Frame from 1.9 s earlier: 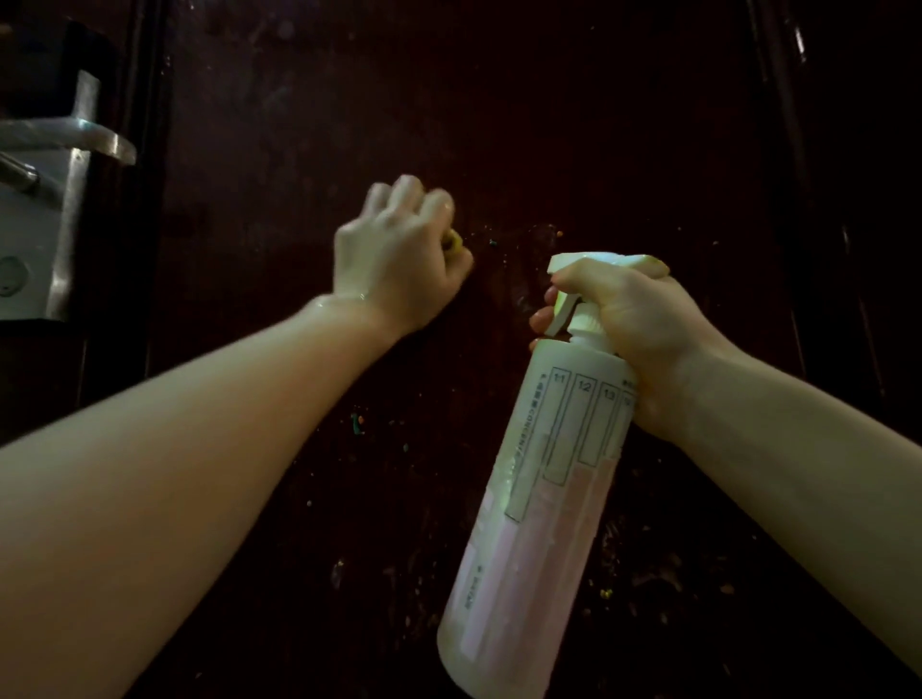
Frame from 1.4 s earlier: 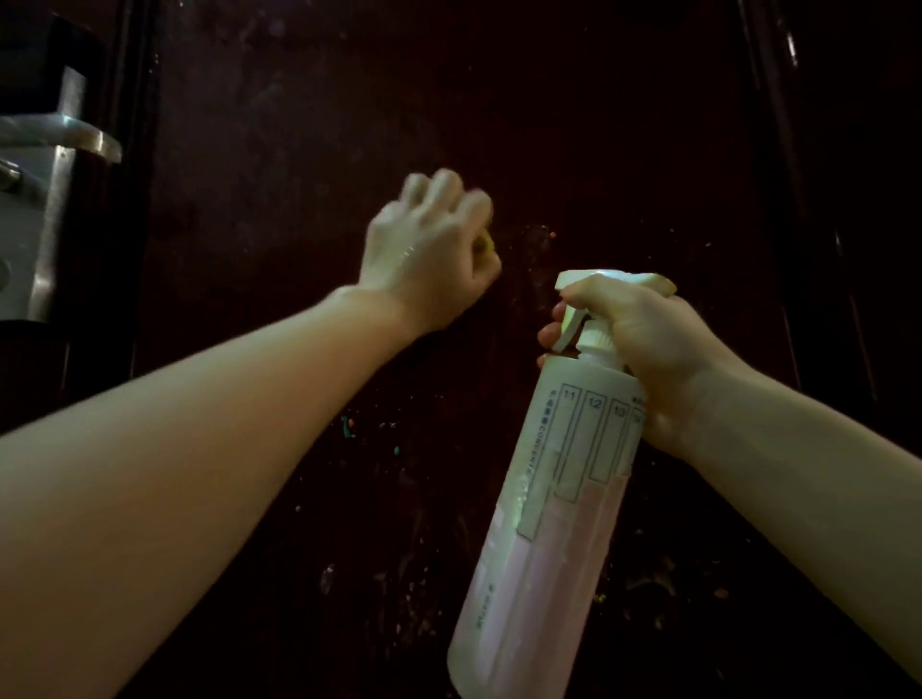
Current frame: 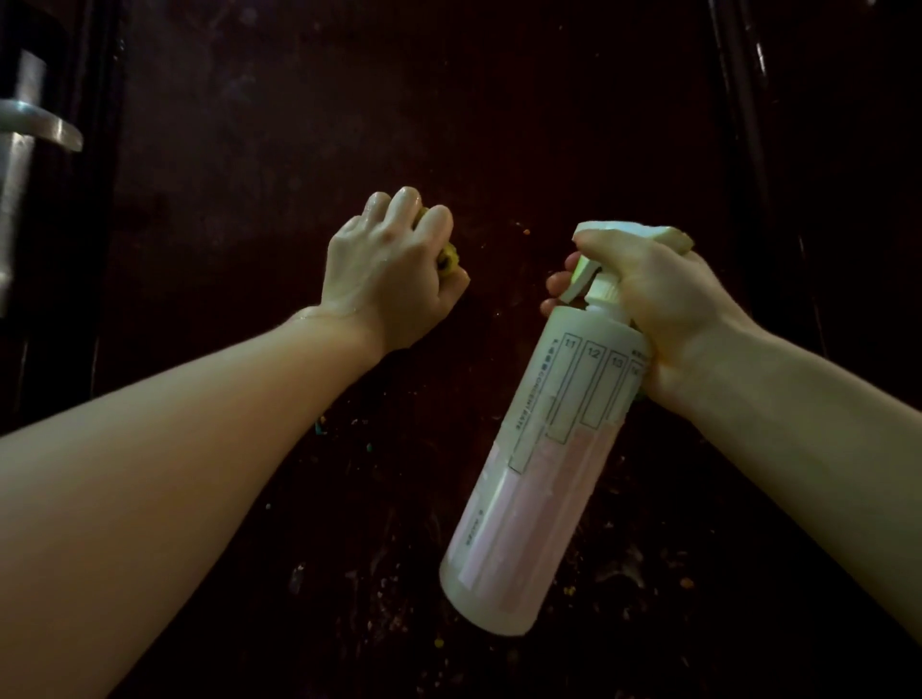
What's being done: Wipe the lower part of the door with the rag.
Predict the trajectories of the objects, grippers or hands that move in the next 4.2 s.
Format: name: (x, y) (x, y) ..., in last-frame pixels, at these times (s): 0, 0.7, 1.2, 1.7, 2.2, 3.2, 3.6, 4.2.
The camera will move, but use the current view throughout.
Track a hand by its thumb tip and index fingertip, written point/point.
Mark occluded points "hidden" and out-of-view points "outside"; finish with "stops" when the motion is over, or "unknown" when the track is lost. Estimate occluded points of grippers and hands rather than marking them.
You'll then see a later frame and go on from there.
yellow-green rag: (447, 258) (513, 371) (544, 374) (513, 305) (516, 315) (623, 356) (651, 374) (689, 302)
spray bottle with pink liquid: (556, 429) (578, 475) (622, 500) (634, 515) (653, 506) (723, 512) (739, 505) (759, 489)
left hand: (453, 264)/(424, 245) (516, 356)/(510, 331) (546, 379)/(530, 345) (521, 310)/(491, 285) (525, 319)/(497, 291) (624, 345)/(601, 315) (658, 370)/(630, 341) (694, 294)/(671, 258)
right hand: (566, 242)/(560, 257) (586, 282)/(585, 285) (606, 303)/(609, 308) (592, 322)/(593, 338) (639, 314)/(639, 320) (705, 313)/(705, 328) (718, 316)/(723, 328) (755, 304)/(752, 312)

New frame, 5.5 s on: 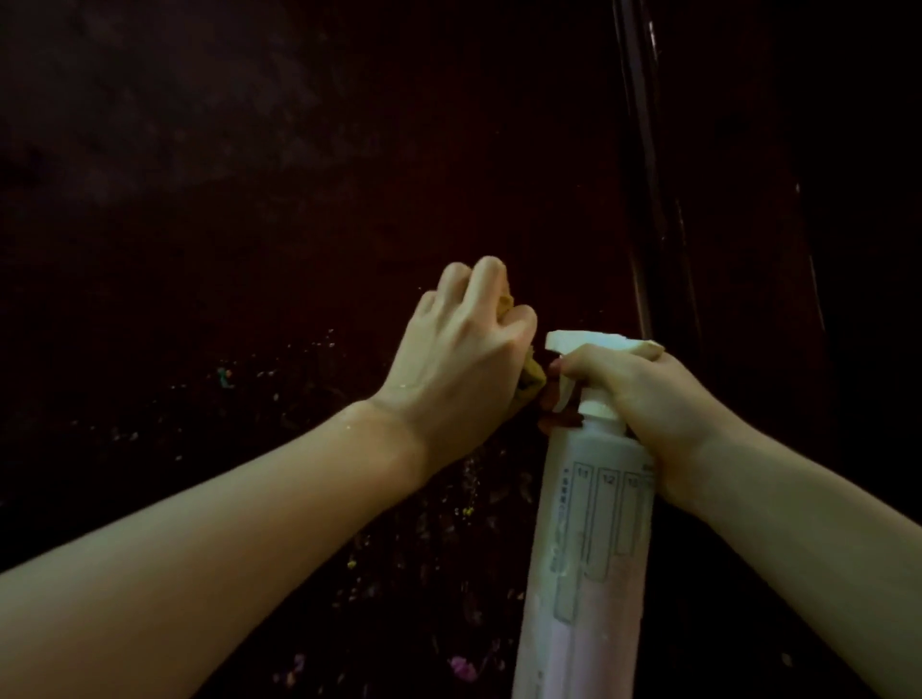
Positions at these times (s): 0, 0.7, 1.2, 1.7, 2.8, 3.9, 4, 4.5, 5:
yellow-green rag: (529, 373) (305, 479) (111, 594) (56, 533) (104, 464) (169, 390) (177, 341) (225, 329) (218, 316)
spray bottle with pink liquid: (591, 533) (396, 594) (288, 656) (211, 648) (213, 622) (271, 574) (276, 570) (325, 563) (361, 565)
left hand: (528, 354)/(499, 346) (331, 453)/(285, 491) (130, 566)/(87, 589) (38, 557)/(50, 499) (98, 454)/(77, 450) (161, 383)/(142, 386) (166, 336)/(147, 339) (215, 326)/(195, 324) (211, 309)/(184, 307)
right hand: (547, 367)/(535, 376) (340, 444)/(340, 468) (236, 501)/(236, 520) (172, 480)/(170, 486) (157, 460)/(166, 461) (228, 393)/(235, 407) (225, 390)/(234, 404) (282, 396)/(288, 401) (310, 392)/(317, 399)

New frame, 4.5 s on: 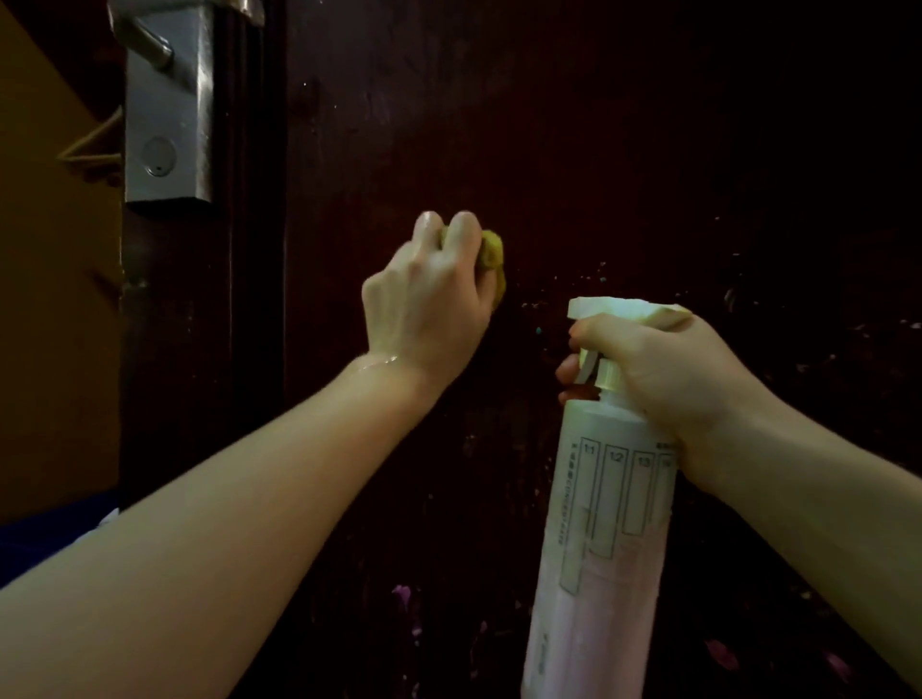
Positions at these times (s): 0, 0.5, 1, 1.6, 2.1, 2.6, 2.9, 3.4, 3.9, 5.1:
yellow-green rag: (491, 255) (485, 241) (540, 274) (619, 406) (677, 337) (659, 229) (705, 299) (800, 327) (865, 241) outside
spray bottle with pink liquid: (606, 507) (654, 517) (687, 504) (752, 535) (811, 522) (855, 523) (889, 527) outside outside outside
left hand: (486, 251)/(461, 248) (485, 232)/(453, 231) (547, 267)/(512, 259) (622, 407)/(595, 388) (664, 340)/(645, 321) (660, 230)/(629, 213) (710, 288)/(673, 272) (798, 321)/(765, 299) (854, 237)/(822, 220) outside
right hand: (563, 327)/(559, 334) (600, 324)/(592, 335) (654, 300)/(641, 310) (699, 331)/(682, 339) (762, 318)/(748, 343) (800, 316)/(798, 341) (832, 317)/(824, 346) outside/(900, 328) outside outside

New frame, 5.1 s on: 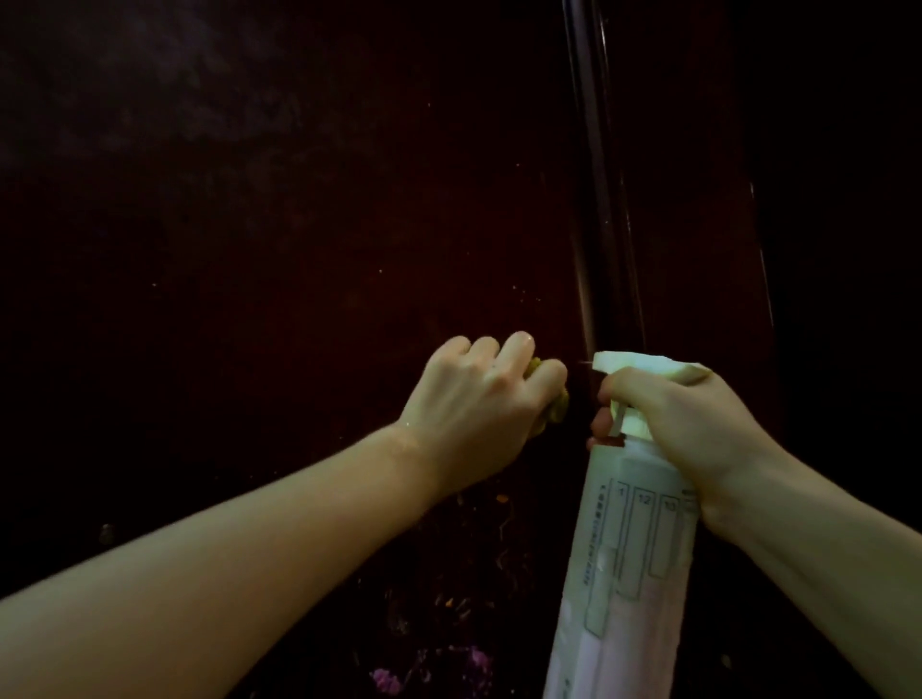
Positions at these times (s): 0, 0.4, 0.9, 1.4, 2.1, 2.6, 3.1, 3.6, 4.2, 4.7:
yellow-green rag: (556, 404) (567, 360) (549, 400) (342, 521) (154, 676) outside outside outside outside (31, 695)
spray bottle with pink liquid: (628, 540) (615, 538) (581, 579) (424, 680) outside outside outside outside outside outside
left hand: (542, 389)/(530, 367) (573, 376)/(564, 349) (536, 388)/(521, 378) (361, 516)/(328, 518) (181, 646)/(124, 674) outside outside outside outside (17, 673)/outside
right hand: (590, 389)/(586, 405) (585, 376)/(571, 390) (550, 410)/(527, 427) (378, 511)/(365, 544) (162, 646)/(166, 658) outside outside outside outside (72, 621)/(83, 668)

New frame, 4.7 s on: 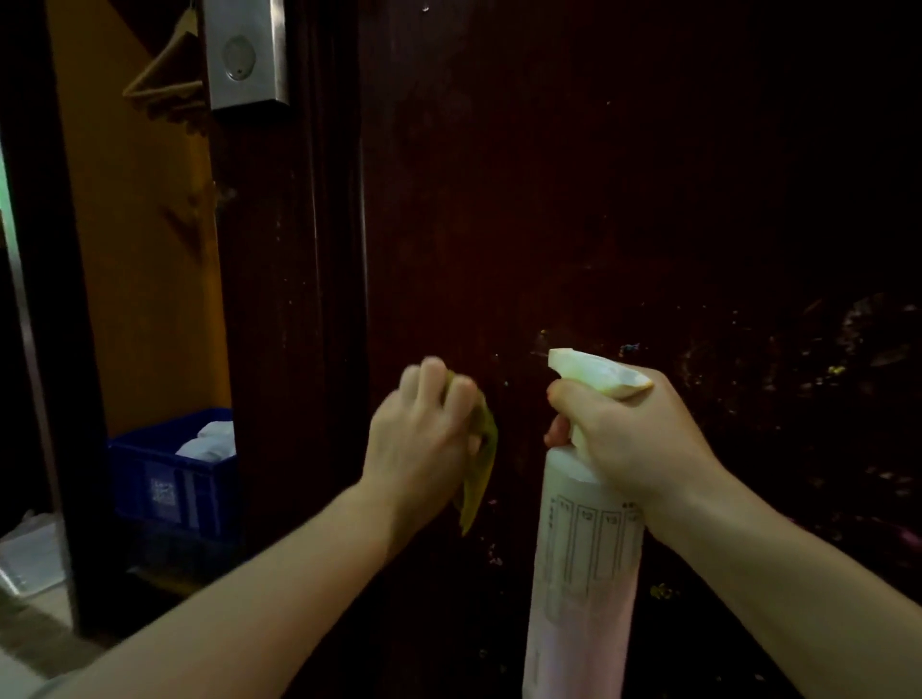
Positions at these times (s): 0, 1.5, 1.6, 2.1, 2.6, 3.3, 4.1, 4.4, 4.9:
yellow-green rag: (481, 444) (573, 309) (582, 346) (577, 325) (592, 331) (635, 296) (735, 417) (706, 305) (774, 400)
spray bottle with pink liquid: (585, 536) (721, 555) (723, 554) (729, 562) (751, 576) (778, 565) (855, 575) (864, 576) outside
left hand: (466, 427)/(458, 390) (542, 308)/(552, 288) (561, 348)/(561, 327) (545, 332)/(556, 309) (572, 334)/(575, 317) (599, 293)/(609, 274) (720, 424)/(719, 394) (670, 293)/(681, 269) (748, 383)/(752, 352)
right hand: (549, 392)/(557, 429) (658, 393)/(661, 410) (649, 389)/(648, 400) (647, 399)/(654, 425) (658, 421)/(657, 430) (738, 404)/(739, 436) (790, 405)/(795, 437) (801, 398)/(792, 406) (872, 387)/(866, 398)

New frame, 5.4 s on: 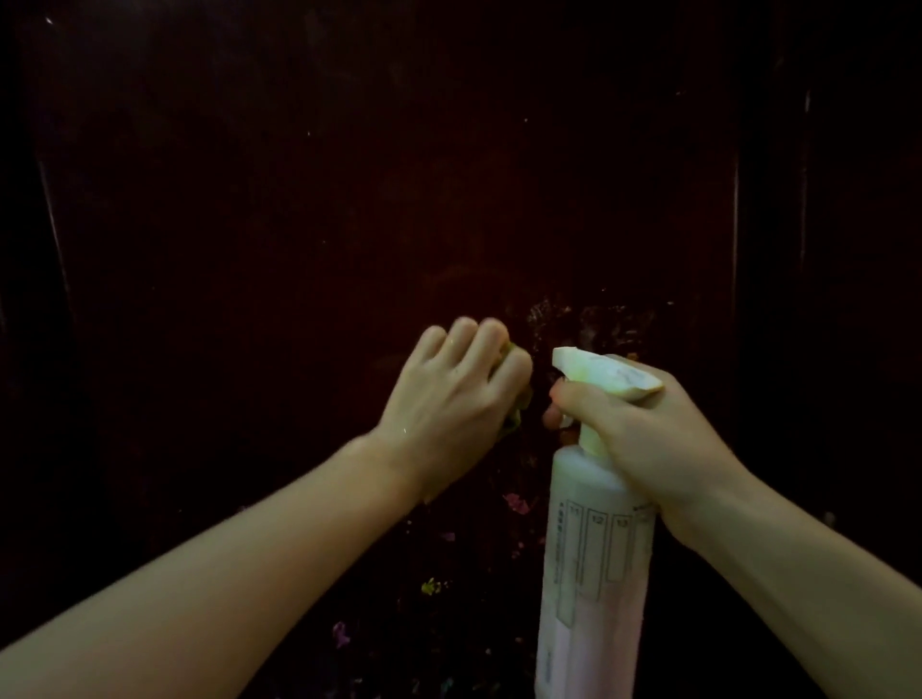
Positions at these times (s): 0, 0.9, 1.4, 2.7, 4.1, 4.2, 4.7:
yellow-green rag: (519, 401) (544, 316) (534, 284) (645, 391) (723, 410) (733, 400) (557, 390)
spray bottle with pink liquid: (594, 533) (630, 517) (649, 516) (729, 529) (811, 570) (805, 584) (639, 590)
left hand: (506, 385)/(501, 357) (525, 301)/(521, 278) (514, 271)/(511, 250) (635, 376)/(635, 349) (704, 397)/(714, 365) (713, 385)/(711, 359) (539, 401)/(571, 392)
right hand: (543, 389)/(542, 399) (586, 376)/(587, 379) (606, 373)/(609, 394) (686, 383)/(694, 405) (729, 436)/(730, 444) (723, 451)/(719, 461) (589, 478)/(575, 475)

